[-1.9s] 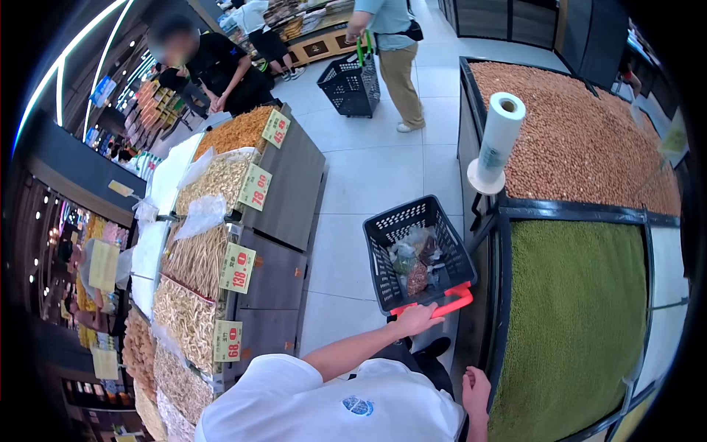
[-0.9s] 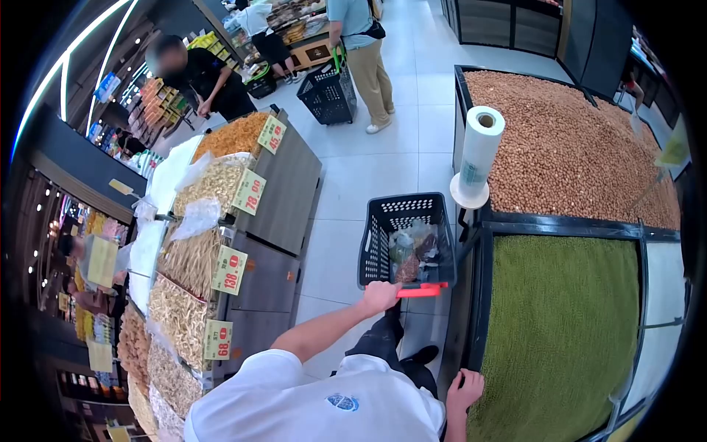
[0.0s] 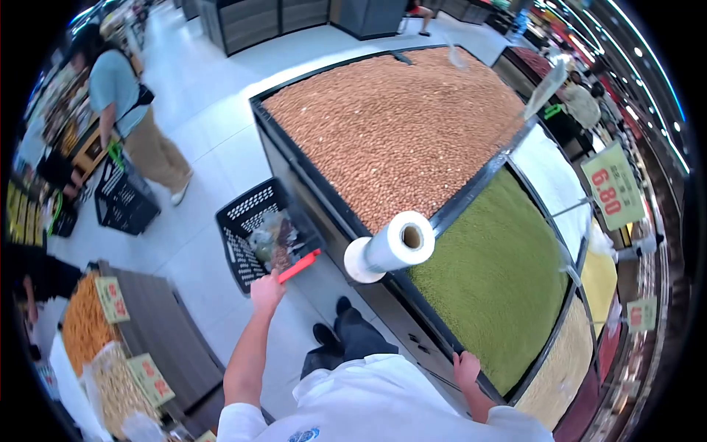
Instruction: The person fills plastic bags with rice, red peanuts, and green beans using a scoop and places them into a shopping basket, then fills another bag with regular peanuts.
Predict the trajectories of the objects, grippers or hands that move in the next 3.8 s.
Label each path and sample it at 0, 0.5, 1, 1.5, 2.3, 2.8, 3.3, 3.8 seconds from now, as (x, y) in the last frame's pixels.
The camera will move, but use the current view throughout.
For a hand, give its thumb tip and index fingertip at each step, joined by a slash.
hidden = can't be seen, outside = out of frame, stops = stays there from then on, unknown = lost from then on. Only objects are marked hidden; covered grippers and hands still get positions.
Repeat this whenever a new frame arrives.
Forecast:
black shopping basket with red handle: (266, 234) (241, 183) (210, 153) (196, 138) (214, 101) (241, 85) (288, 75) (314, 66)
left hand: (281, 281)/(276, 280) (250, 227)/(245, 226) (226, 185)/(223, 183) (210, 162)/(209, 159) (200, 124)/(201, 122) (219, 95)/(218, 96) (254, 72)/(256, 72) (289, 65)/(290, 65)
right hand: (455, 356)/(461, 363) (450, 353)/(458, 356) (279, 179)/(287, 174) (238, 145)/(243, 140) (243, 119)/(247, 117) (253, 125)/(258, 119) (250, 118)/(253, 118) (251, 113)/(256, 114)

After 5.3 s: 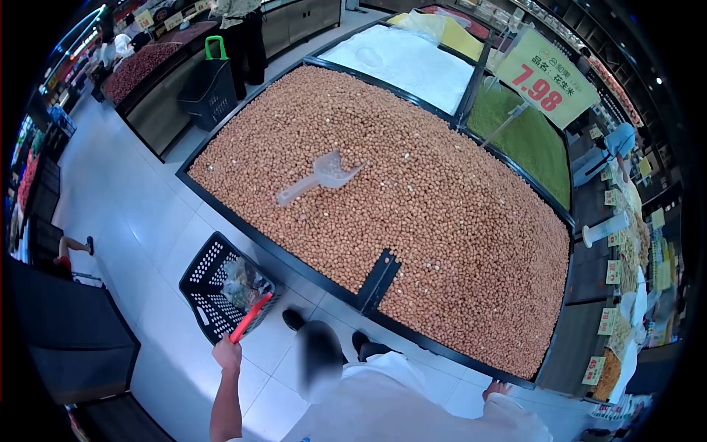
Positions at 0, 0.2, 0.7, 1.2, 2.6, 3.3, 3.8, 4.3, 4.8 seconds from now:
black shopping basket with red handle: (228, 290) (204, 269) (166, 232) (159, 208) (221, 98) (273, 74) (302, 51) (334, 35) (364, 67)
left hand: (234, 339)/(231, 341) (207, 319)/(204, 320) (164, 280)/(163, 279) (142, 257)/(141, 254) (193, 119)/(194, 117) (245, 79)/(246, 77) (277, 57)/(276, 55) (315, 39)/(318, 38) (276, 66)/(275, 68)
right hand: (490, 388)/(495, 382) (434, 375)/(439, 372) (272, 269)/(276, 268) (202, 219)/(205, 218) (194, 133)/(197, 134) (195, 129)/(199, 130) (203, 146)/(211, 150) (299, 57)/(301, 61) (354, 33)/(355, 36)

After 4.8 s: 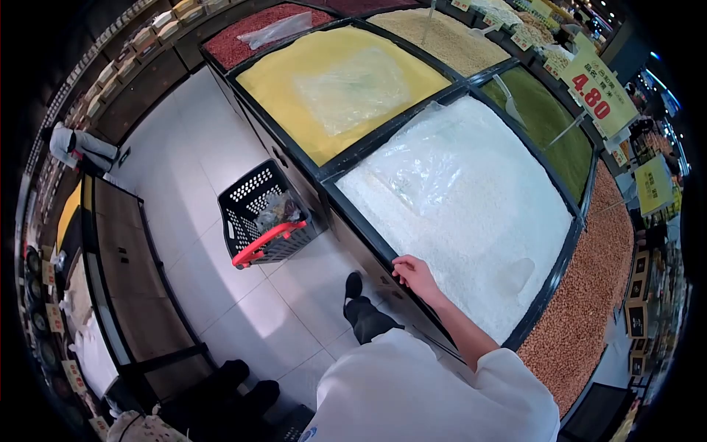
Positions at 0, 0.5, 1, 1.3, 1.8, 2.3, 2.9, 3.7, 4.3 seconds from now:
clear plastic bag: (418, 164) (418, 164) (418, 164) (434, 154) (418, 154) (421, 195) (410, 179) (412, 192) (429, 191)
clear plastic scoop: (511, 278) (511, 278) (511, 278) (511, 278) (511, 278) (511, 278) (511, 278) (486, 274) (490, 244)
left hand: (327, 394)/(327, 394) (257, 287)/(259, 286) (291, 149)/(297, 146) (331, 137)/(337, 136) (399, 168)/(407, 164) (407, 198)/(433, 176) (416, 145)/(418, 144) (410, 154)/(413, 152) (436, 151)/(439, 150)
right hand: (397, 267)/(394, 264) (408, 155)/(403, 157) (416, 152)/(422, 150) (440, 167)/(444, 170) (422, 191)/(430, 190) (438, 200)/(441, 197) (507, 279)/(523, 292) (483, 285)/(487, 282) (499, 247)/(496, 240)

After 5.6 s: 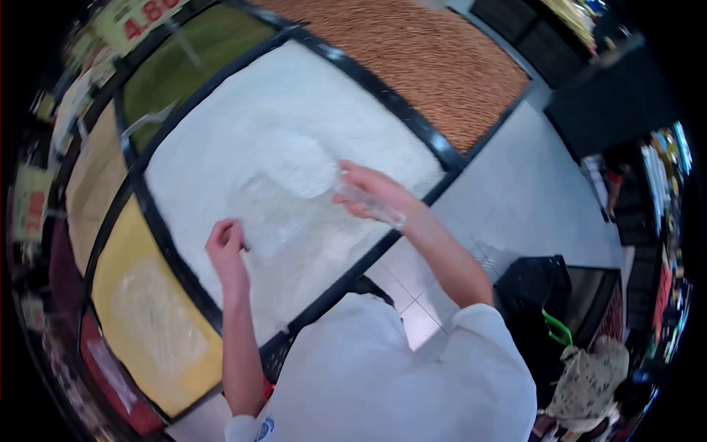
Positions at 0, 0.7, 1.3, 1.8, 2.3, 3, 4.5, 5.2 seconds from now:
clear plastic bag: (289, 238) (262, 237) (268, 243) (242, 255) (241, 258) (261, 242) (237, 273) (239, 283)
clear plastic scoop: (315, 175) (267, 226) (336, 219) (295, 199) (306, 194) (321, 174) (304, 189) (257, 269)
left hand: (238, 223)/(242, 224) (235, 232)/(237, 232) (223, 257)/(225, 256) (218, 265)/(220, 264) (223, 259)/(224, 255) (285, 255)/(278, 246) (265, 281)/(265, 276) (274, 285)/(274, 282)
right hand: (346, 176)/(333, 167) (289, 226)/(268, 190) (363, 241)/(354, 215) (308, 198)/(308, 196) (334, 199)/(326, 190) (353, 171)/(336, 166) (333, 186)/(325, 183) (280, 265)/(252, 229)

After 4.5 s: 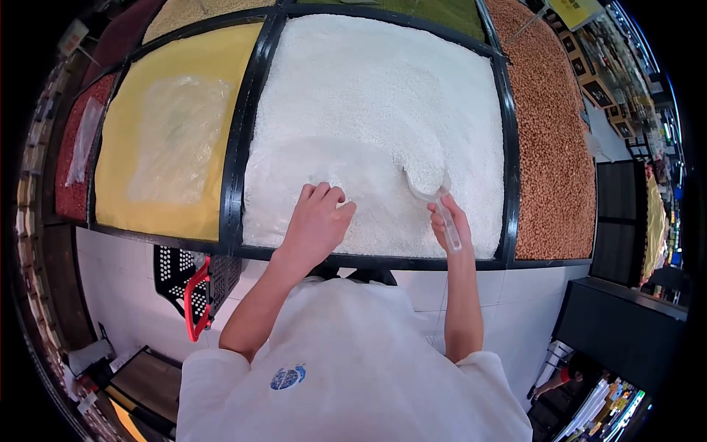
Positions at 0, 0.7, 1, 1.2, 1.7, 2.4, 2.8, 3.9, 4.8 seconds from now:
clear plastic bag: (326, 182) (316, 191) (321, 187) (305, 193) (302, 190) (255, 204) (298, 243) (323, 200) (319, 204)
clear plastic scoop: (428, 177) (364, 201) (401, 199) (447, 194) (427, 155) stops
left hand: (343, 212)/(348, 209) (346, 222)/(348, 221) (332, 217)/(336, 207) (324, 206)/(326, 178) (270, 146)/(275, 141) (230, 176)/(235, 170) (295, 249)/(307, 246) unknown
right hand: (445, 196)/(438, 187) (377, 216)/(378, 166) (418, 235)/(423, 177) (455, 226)/(475, 191) (373, 173)/(388, 138) (264, 206)/(270, 143) (275, 218)/(276, 184) (316, 211)/(314, 204) (299, 205)/(290, 190)

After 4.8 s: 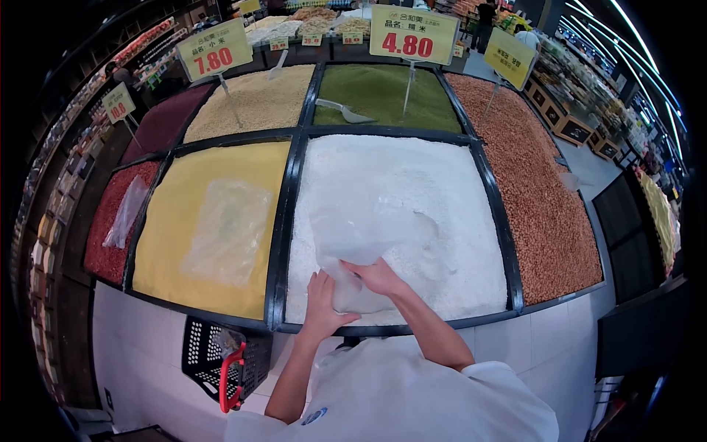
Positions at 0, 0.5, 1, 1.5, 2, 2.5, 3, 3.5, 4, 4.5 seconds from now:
clear plastic bag: (356, 265) (326, 292) (367, 300) (368, 307) (359, 288) (358, 291) (372, 253) (379, 241) (372, 226) (391, 219)
left hand: (353, 308)/(339, 273) (367, 312)/(357, 296) (366, 308)/(367, 299) (380, 297)/(379, 292) (315, 276)/(339, 273) (337, 296)/(360, 291) (310, 284)/(324, 275) (329, 250)/(348, 238) (335, 255)/(357, 245) (341, 237)/(361, 221)
right hand: (343, 263)/(336, 256) (334, 306)/(324, 294) (358, 334)/(362, 302) (343, 309)/(339, 301) (350, 276)/(359, 299) (352, 274)/(355, 267) (365, 233)/(345, 235) (374, 203)/(369, 223) (400, 155)/(384, 177) (429, 155)/(425, 163)

